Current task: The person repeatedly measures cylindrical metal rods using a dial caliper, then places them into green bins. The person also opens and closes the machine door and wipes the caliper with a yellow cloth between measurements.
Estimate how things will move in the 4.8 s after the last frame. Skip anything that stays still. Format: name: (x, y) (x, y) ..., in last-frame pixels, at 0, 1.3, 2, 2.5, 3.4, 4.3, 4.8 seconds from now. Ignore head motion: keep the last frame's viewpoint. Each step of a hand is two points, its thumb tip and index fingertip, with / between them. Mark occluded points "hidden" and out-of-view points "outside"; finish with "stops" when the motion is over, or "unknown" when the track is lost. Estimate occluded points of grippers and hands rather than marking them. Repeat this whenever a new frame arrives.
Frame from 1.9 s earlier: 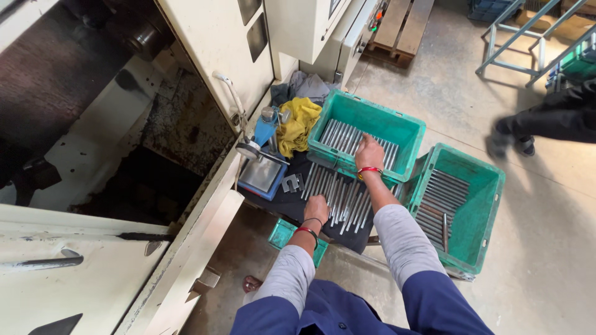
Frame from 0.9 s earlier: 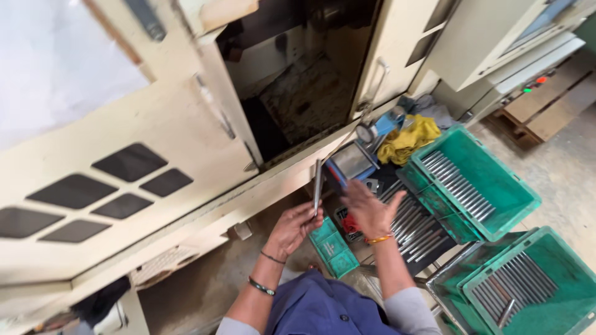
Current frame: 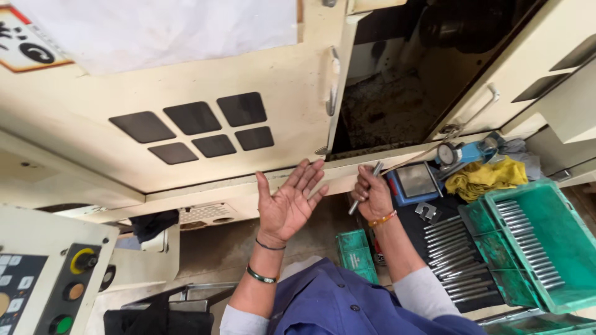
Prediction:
cream sliding machine door: (191, 84) (191, 71) (196, 73) stops
left hand: (256, 174)/(310, 162) (362, 88)/(343, 66) (361, 96)/(344, 65) stops
right hand: (364, 168)/(366, 172) (341, 107)/(329, 99) (319, 123)/(332, 108) stops

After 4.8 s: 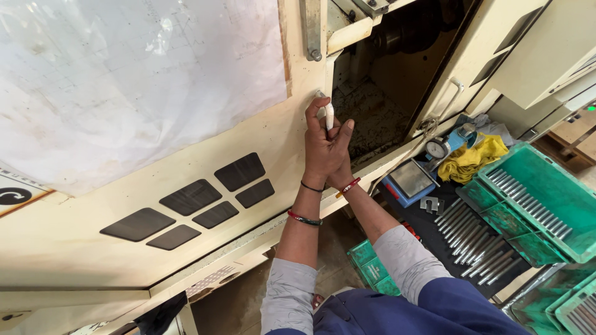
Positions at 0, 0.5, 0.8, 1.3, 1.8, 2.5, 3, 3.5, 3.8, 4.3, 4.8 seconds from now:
right hand: (312, 155)/(319, 138) (311, 158)/(317, 143) (310, 158)/(318, 144) (311, 158)/(318, 146) (312, 157)/(319, 148) (312, 161)/(319, 152) (314, 161)/(319, 155) (314, 161)/(320, 155) (314, 161)/(320, 154) (314, 160)/(320, 150) (313, 159)/(320, 147)

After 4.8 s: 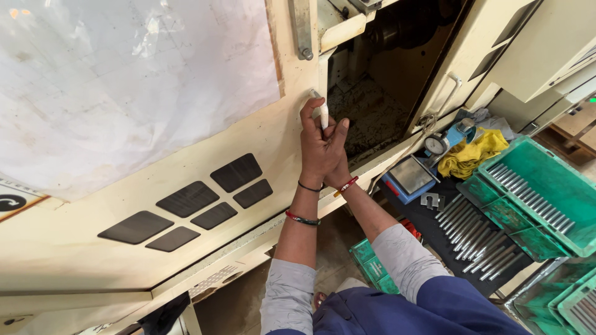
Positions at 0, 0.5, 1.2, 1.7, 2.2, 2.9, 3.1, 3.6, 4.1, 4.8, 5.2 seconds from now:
cream sliding machine door: (170, 147) (167, 151) (102, 170) (10, 210) outside outside outside outside outside outside (3, 241)
cylindrical steel rod: hidden hidden hidden (258, 188) (193, 175) (190, 132) (180, 138) (166, 141) (163, 142) (156, 142) (156, 142)
cylindrical steel rod: hidden hidden hidden hidden (169, 143) (201, 148) (199, 157) (175, 173) (184, 182) (197, 188) hidden
left hand: (345, 121)/(322, 99) (343, 123)/(315, 108) (294, 145)/(284, 156) (196, 194)/(193, 211) (104, 245)/(115, 261) (88, 263)/(99, 277) (89, 264)/(100, 280) (90, 265)/(100, 279) (90, 266)/(100, 281) (86, 254)/(93, 263) (81, 236)/(86, 245)
right hand: (311, 158)/(318, 146) (309, 155)/(315, 140) (286, 182)/(280, 171) (248, 170)/(249, 161) (191, 144)/(206, 150) (199, 123)/(214, 115) (191, 128)/(202, 117) (165, 135)/(181, 126) (169, 150)/(179, 131) (166, 159)/(171, 144) (198, 322)/(188, 319)

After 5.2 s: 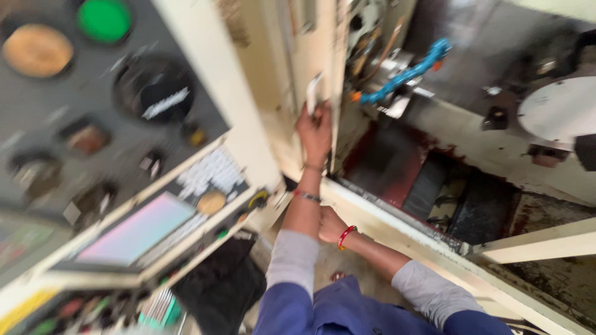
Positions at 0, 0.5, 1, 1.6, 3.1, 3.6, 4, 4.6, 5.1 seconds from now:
cream sliding machine door: (307, 65) (338, 88) (364, 87) (422, 117) (550, 199) stops
left hand: (327, 103)/(322, 110) (365, 118)/(356, 122) (436, 155)/(424, 142) (527, 218)/(514, 208) outside outside outside outside outside
right hand: (303, 219)/(301, 211) (250, 260)/(233, 235) (273, 234)/(264, 216) (496, 334)/outside outside outside outside outside outside

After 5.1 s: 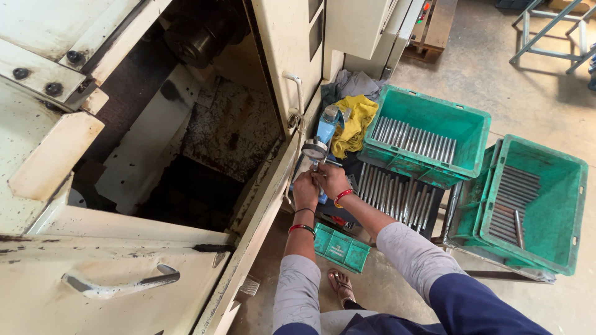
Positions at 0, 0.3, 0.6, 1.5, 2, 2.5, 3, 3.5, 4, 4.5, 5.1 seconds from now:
cylindrical steel rod: (315, 170) (320, 166) (320, 167) (319, 165) (320, 165) (317, 182) (323, 253) (307, 266) (306, 267) (281, 275) (266, 279)
flat metal snap gauge: (343, 183) (343, 183) (343, 183) (343, 183) (343, 183) (343, 183) (341, 184) (341, 183) (335, 264) (305, 253) (310, 261)
left hand: (316, 169)/(315, 167) (316, 167)/(315, 165) (316, 166)/(315, 164) (316, 162)/(315, 163) (317, 164)/(315, 163) (329, 184)/(324, 177) (337, 255)/(329, 251) (328, 266)/(316, 259) (332, 265)/(320, 269) (307, 263)/(298, 278) (291, 281)/(284, 285)
right hand: (312, 172)/(311, 166) (310, 170)/(310, 162) (310, 169)/(310, 162) (310, 166)/(312, 159) (310, 166)/(310, 157) (318, 185)/(317, 175) (333, 184)/(343, 163) (328, 184)/(342, 181) (330, 269)/(328, 275) (313, 258)/(311, 267) (299, 252)/(296, 271)

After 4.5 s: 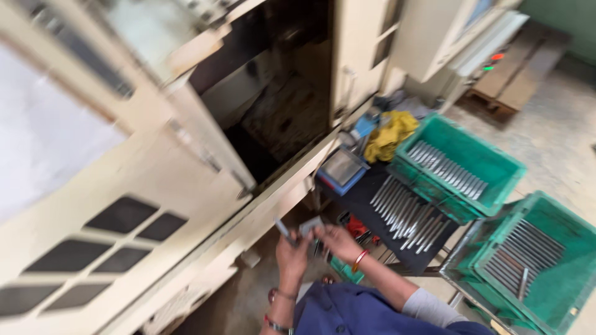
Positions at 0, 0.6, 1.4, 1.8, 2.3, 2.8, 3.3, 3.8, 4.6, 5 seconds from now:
cylindrical steel rod: (285, 232) (273, 218) (308, 230) (308, 241) (310, 244) (321, 262) (302, 258) (269, 252) (303, 237) (307, 237)
flat metal snap gauge: (311, 228) (308, 235) (311, 234) (306, 243) (306, 245) (315, 258) (325, 229) (294, 240) (308, 242) (309, 243)
left hand: (310, 232)/(298, 240) (292, 226)/(285, 230) (302, 241)/(298, 229) (301, 251)/(294, 244) (303, 254)/(298, 247) (334, 270)/(315, 275) (315, 261)/(301, 259) (292, 248)/(281, 265) (296, 249)/(293, 239) (296, 252)/(295, 242)
right hand: (316, 229)/(312, 238) (306, 216)/(298, 232) (313, 210)/(310, 233) (307, 221)/(309, 244) (304, 222)/(305, 245) (307, 244)/(309, 256) (319, 211)/(328, 228) (319, 224)/(311, 220) (311, 221)/(306, 239) (311, 221)/(307, 241)

